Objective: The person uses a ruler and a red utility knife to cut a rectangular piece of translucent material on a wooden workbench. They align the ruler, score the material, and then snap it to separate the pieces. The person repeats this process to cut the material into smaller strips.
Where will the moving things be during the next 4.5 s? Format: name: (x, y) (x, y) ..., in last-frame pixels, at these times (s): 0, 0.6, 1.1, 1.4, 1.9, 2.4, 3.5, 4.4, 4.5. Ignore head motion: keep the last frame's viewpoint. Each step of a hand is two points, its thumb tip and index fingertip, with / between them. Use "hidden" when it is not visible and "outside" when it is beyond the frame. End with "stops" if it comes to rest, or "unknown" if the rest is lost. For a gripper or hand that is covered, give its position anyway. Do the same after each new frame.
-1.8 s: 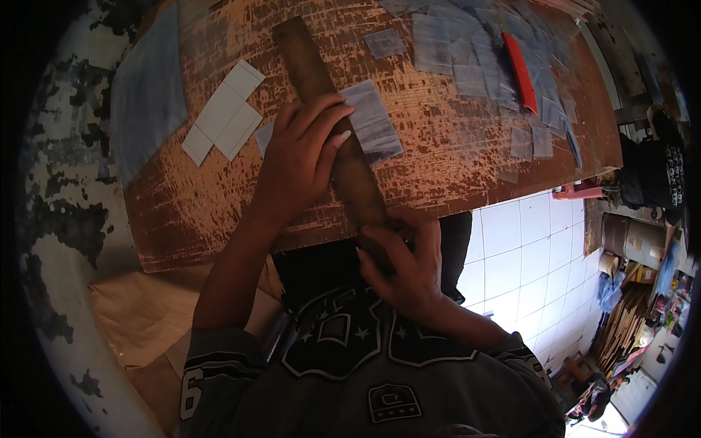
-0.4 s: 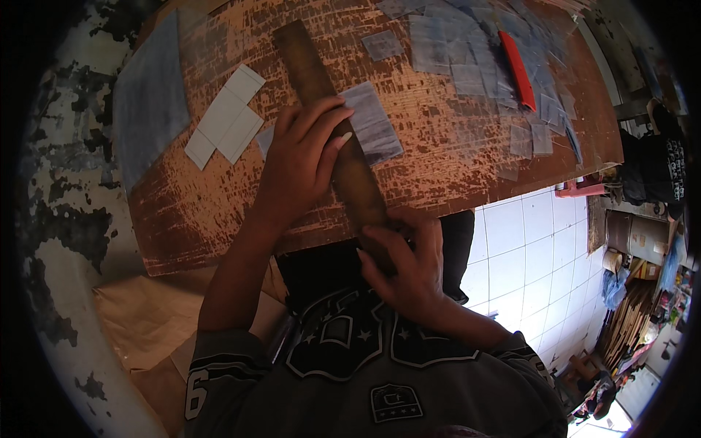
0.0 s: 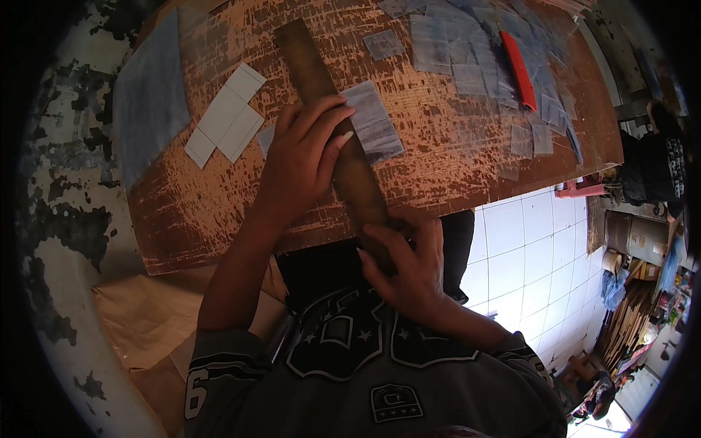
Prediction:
red utility knife: (519, 70) (519, 70) (517, 65) (519, 65) (508, 118) (506, 116) (501, 117) stops
left hand: (344, 137)/(351, 110) (342, 136)/(349, 109) (348, 140)/(354, 107) (338, 160)/(342, 121) (486, 414)/(504, 395) (454, 431)/(493, 429) (422, 387)/(455, 368) (402, 415)/(461, 381) (403, 415)/(462, 380)
right hand: (367, 254)/(371, 227) (416, 217)/(430, 186) (504, 61)/(520, 48) (509, 55)/(522, 50) (506, 108)/(501, 100) (499, 109)/(501, 97) (494, 108)/(498, 97) (486, 112)/(493, 102) (487, 113)/(494, 102)

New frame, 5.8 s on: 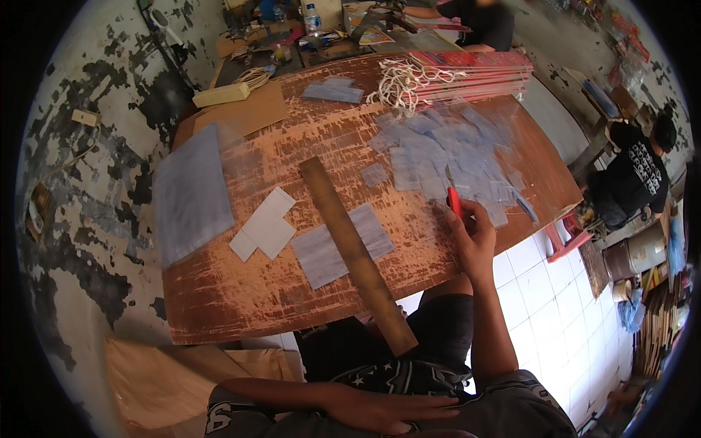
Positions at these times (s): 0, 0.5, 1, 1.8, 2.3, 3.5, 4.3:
left hand: outside/(455, 413) (361, 418)/(383, 412) (363, 365)/(339, 381) (367, 349)/(377, 356) (326, 313)/(319, 310) (331, 315)/(325, 316) (312, 303)/(316, 308)

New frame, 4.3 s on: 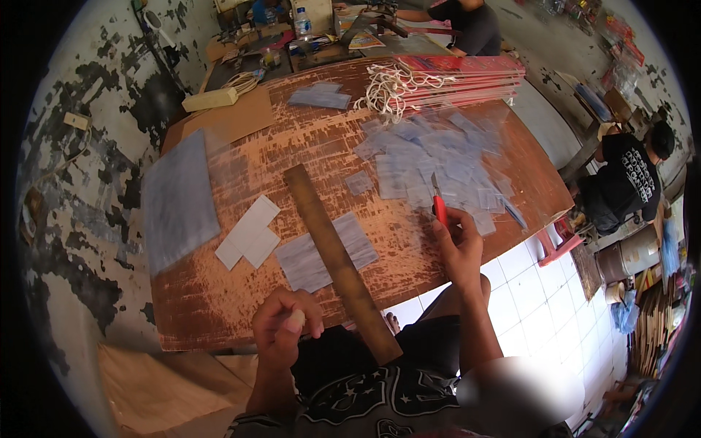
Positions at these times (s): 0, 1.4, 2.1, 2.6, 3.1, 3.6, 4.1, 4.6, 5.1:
left hand: (294, 313)/(299, 318) (315, 344)/(318, 337) (331, 303)/(324, 288) (343, 287)/(326, 246) (350, 294)/(330, 251) stops

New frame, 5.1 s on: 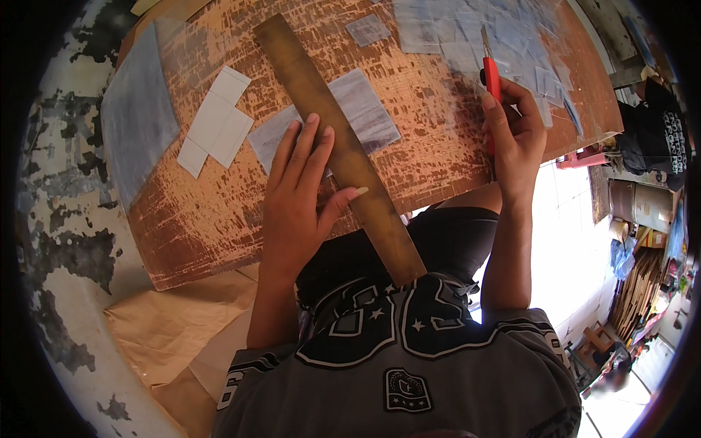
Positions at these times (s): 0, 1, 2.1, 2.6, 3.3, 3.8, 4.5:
red utility knife: (493, 96) (476, 167) (490, 155) (454, 180) (449, 172) (451, 171) (470, 165)
right hand: (486, 96)/(493, 82) (468, 193)/(474, 134) (477, 170)/(488, 125) (460, 192)/(453, 162) (453, 183)/(444, 156) (454, 182)/(445, 158) (467, 179)/(464, 150)

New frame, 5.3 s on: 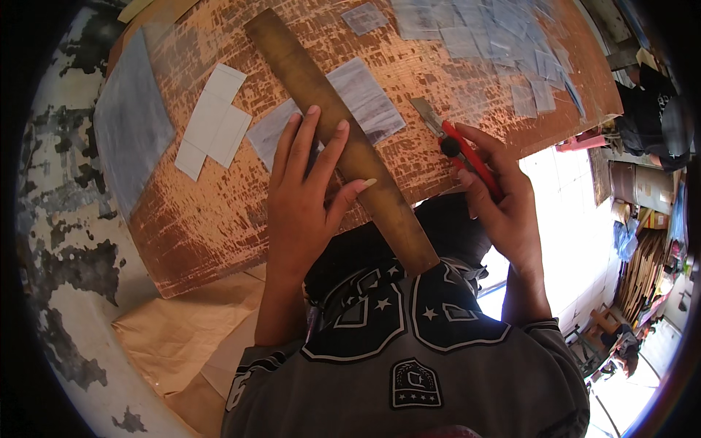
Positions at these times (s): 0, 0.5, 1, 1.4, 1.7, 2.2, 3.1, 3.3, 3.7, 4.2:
red utility knife: (468, 154) (408, 165) (380, 175) (405, 212) (394, 176) (386, 182) (465, 134) (483, 97) (475, 90) (482, 93)
right hand: (465, 176)/(463, 134) (424, 189)/(408, 137) (417, 193)/(388, 137) (444, 229)/(418, 170) (431, 192)/(404, 136) (420, 192)/(393, 138) (471, 143)/(470, 92) (481, 108)/(485, 68) (482, 106)/(493, 74) (402, 233)/(423, 216)

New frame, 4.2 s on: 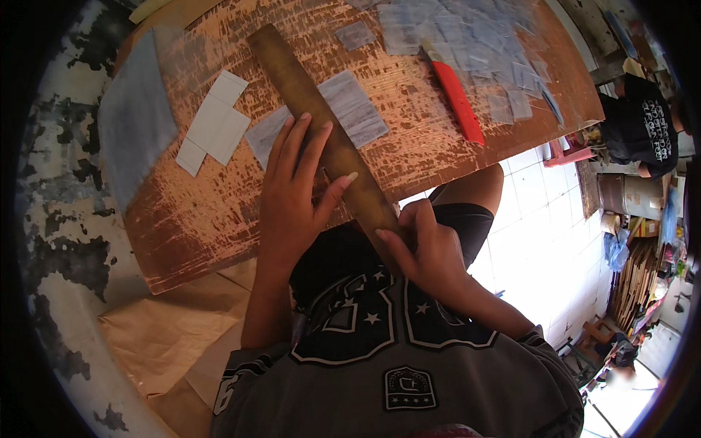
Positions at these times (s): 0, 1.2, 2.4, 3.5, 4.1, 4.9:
long brown metal ruler: (336, 147) (486, 71) stops
small stack of rectangular translucent plastic sheets: (317, 128) (316, 130) (317, 130) (323, 128) (319, 149) (318, 158)
left hand: (347, 177)/(326, 124) (328, 170)/(299, 124) (269, 189)/(241, 151) (250, 195)/(241, 154) (281, 184)/(272, 171) (295, 179)/(282, 167)
right hand: (385, 235)/(406, 219) (526, 132)/(532, 127) (391, 91)/(384, 61) (365, 100)/(367, 73) (388, 127)/(381, 102) (391, 159)/(406, 94)

